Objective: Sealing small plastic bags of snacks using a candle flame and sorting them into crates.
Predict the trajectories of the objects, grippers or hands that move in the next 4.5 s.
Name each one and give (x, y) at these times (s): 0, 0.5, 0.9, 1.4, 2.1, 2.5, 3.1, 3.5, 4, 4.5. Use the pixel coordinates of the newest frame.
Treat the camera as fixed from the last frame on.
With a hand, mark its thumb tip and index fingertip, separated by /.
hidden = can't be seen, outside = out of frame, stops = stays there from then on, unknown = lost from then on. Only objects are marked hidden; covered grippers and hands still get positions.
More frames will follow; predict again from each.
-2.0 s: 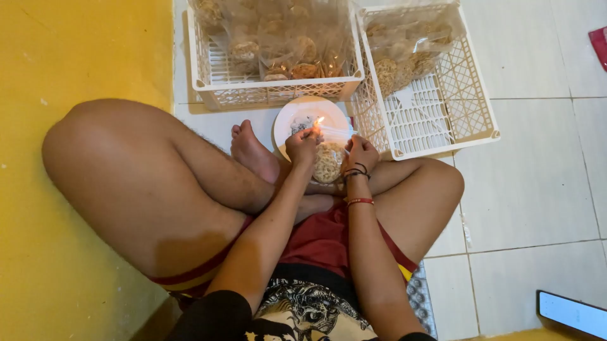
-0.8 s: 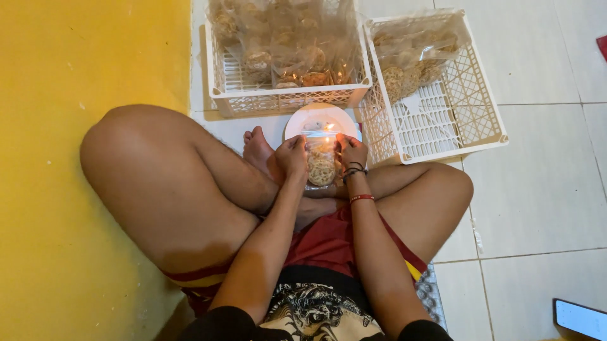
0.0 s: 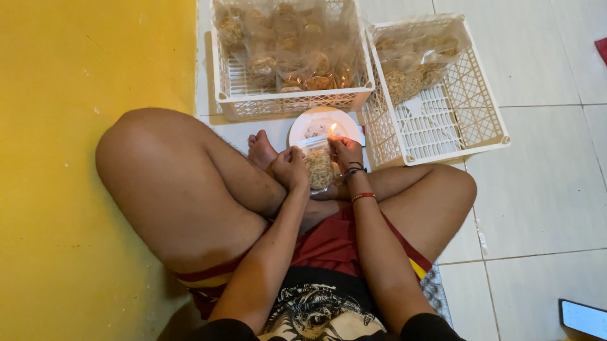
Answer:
small clear plastic bag of round crackers: (319, 167) (326, 160) (341, 160) (334, 160) (331, 160) (337, 169) (336, 172) (334, 168) (333, 166) (332, 162)
left hand: (296, 150)/(294, 148) (310, 138)/(307, 137) (331, 137)/(328, 136) (320, 134)/(317, 133) (320, 147)/(320, 144) (330, 161)/(331, 158) (336, 162)/(336, 159) (333, 157)/(328, 162) (326, 152)/(324, 155) (323, 151)/(324, 149)
right hand: (330, 138)/(330, 141) (343, 135)/(343, 138) (367, 138)/(367, 142) (355, 135)/(355, 138) (354, 148)/(351, 147) (351, 166)/(351, 155) (341, 167)/(343, 164) (347, 164)/(348, 162) (353, 163)/(353, 162) (358, 154)/(357, 153)

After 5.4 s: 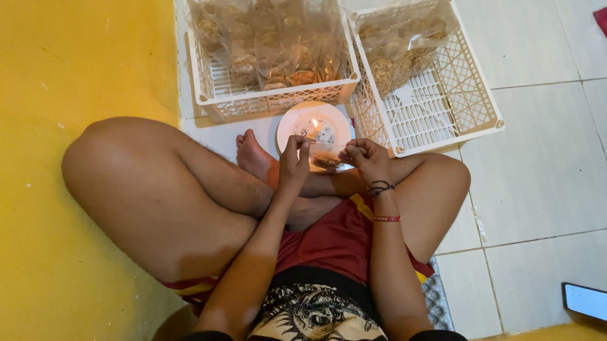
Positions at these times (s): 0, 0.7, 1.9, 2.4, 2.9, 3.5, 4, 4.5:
left hand: (306, 141)/(309, 143) (300, 138)/(296, 132) (309, 145)/(310, 139) (306, 144)/(309, 136) (308, 145)/(308, 137) (301, 157)/(301, 153) (302, 163)/(300, 160) (304, 164)/(303, 162)
right hand: (350, 147)/(349, 145) (342, 137)/(342, 136) (337, 148)/(335, 140) (334, 146)/(333, 138) (334, 141)/(335, 132) (327, 145)/(325, 136) (324, 143)/(336, 138) (322, 140)/(333, 134)

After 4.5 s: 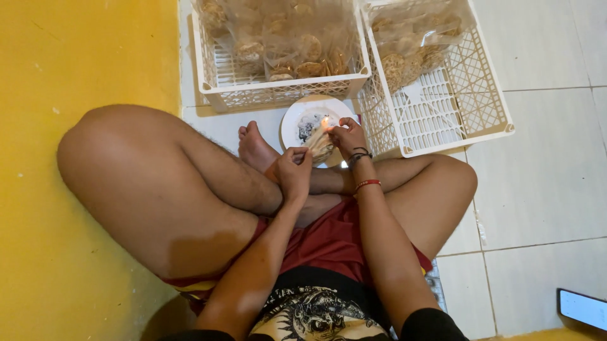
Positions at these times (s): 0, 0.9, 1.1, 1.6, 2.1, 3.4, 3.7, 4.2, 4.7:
small clear plastic bag of round crackers: (321, 144) (324, 141) (325, 140) (332, 136) (341, 147) (345, 160) (349, 161) (349, 154) (345, 151)
left hand: (311, 153)/(310, 151) (316, 152)/(314, 149) (317, 149)/(315, 146) (321, 139)/(320, 138) (327, 140)/(326, 136) (328, 148)/(328, 143) (335, 146)/(334, 142) (332, 137)/(332, 133) (327, 133)/(325, 130)
right hand: (329, 129)/(341, 123) (334, 126)/(345, 120) (333, 124)/(345, 118) (341, 117)/(352, 113) (356, 127)/(369, 126) (350, 124)/(350, 130) (357, 115)/(351, 127) (358, 124)/(360, 134) (355, 124)/(357, 132)

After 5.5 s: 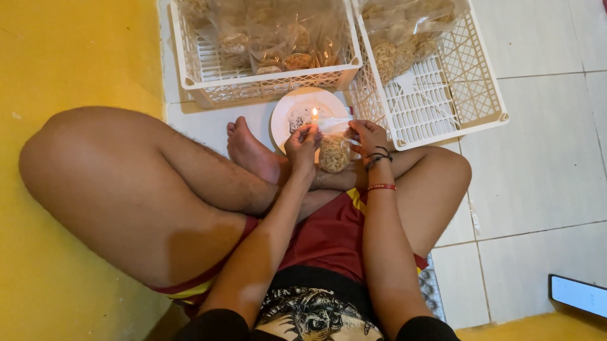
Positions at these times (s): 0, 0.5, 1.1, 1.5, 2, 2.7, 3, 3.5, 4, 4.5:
small clear plastic bag of round crackers: (334, 149) (334, 147) (329, 149) (327, 153) (323, 154) (331, 149) (316, 156) (326, 149) (331, 151) (314, 156)
left hand: (315, 126)/(314, 126) (318, 121)/(314, 120) (308, 124)/(306, 123) (299, 129)/(296, 129) (295, 132)/(293, 132) (309, 124)/(308, 124) (288, 135)/(285, 133) (308, 127)/(306, 125) (309, 126)/(306, 125) (288, 135)/(284, 133)
right hand: (352, 121)/(352, 123) (354, 119)/(355, 120) (347, 118)/(346, 119) (338, 120)/(337, 122) (332, 121)/(333, 123) (347, 119)/(348, 120) (325, 124)/(326, 125) (344, 123)/(345, 127) (348, 122)/(350, 125) (322, 123)/(324, 127)

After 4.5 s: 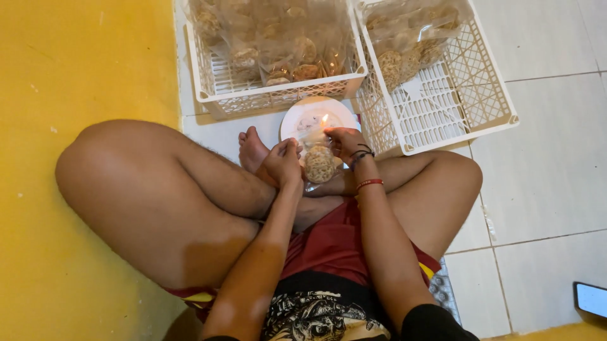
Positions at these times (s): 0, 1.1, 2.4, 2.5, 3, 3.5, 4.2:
small clear plastic bag of round crackers: (319, 161) (336, 181) (330, 203) (329, 206) (337, 204) (338, 187) (349, 177)
left hand: (293, 141)/(289, 140) (315, 165)/(317, 166) (330, 191)/(327, 190) (330, 191)/(328, 191) (334, 194)/(332, 192) (330, 177)/(332, 175) (346, 209)/(350, 167)
right hand: (325, 129)/(328, 132) (366, 186)/(372, 144) (335, 183)/(336, 179) (333, 188)/(340, 171) (339, 187)/(341, 184) (345, 177)/(347, 174) (361, 184)/(362, 181)

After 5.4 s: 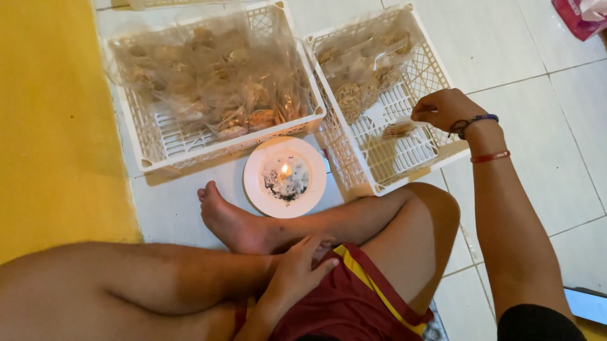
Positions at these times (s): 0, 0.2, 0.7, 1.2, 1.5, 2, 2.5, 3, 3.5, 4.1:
small clear plastic bag of round crackers: (400, 129) (404, 101) (401, 68) (423, 130) stops
white plastic lattice crate: (384, 106) (384, 106) (384, 106) (384, 106) (390, 105) (402, 114) (414, 116) (413, 114) (421, 125) (421, 144)
left hand: (334, 265)/(331, 241) (333, 261)/(332, 239) (334, 250)/(334, 233) (332, 245)/(330, 232) (304, 262)/(302, 239) (266, 238)/(254, 209) (208, 195)/(206, 169) (209, 197)/(203, 161) (201, 217)/(201, 180) (196, 134)/(203, 122)
right hand: (418, 118)/(418, 117) (418, 95)/(414, 94) (398, 61)/(398, 58) (366, 150)/(367, 134) (361, 166)/(358, 141) (361, 160)/(360, 139) (368, 154)/(371, 133) (359, 143)/(365, 122) (359, 139)/(366, 121) (349, 160)/(359, 158)

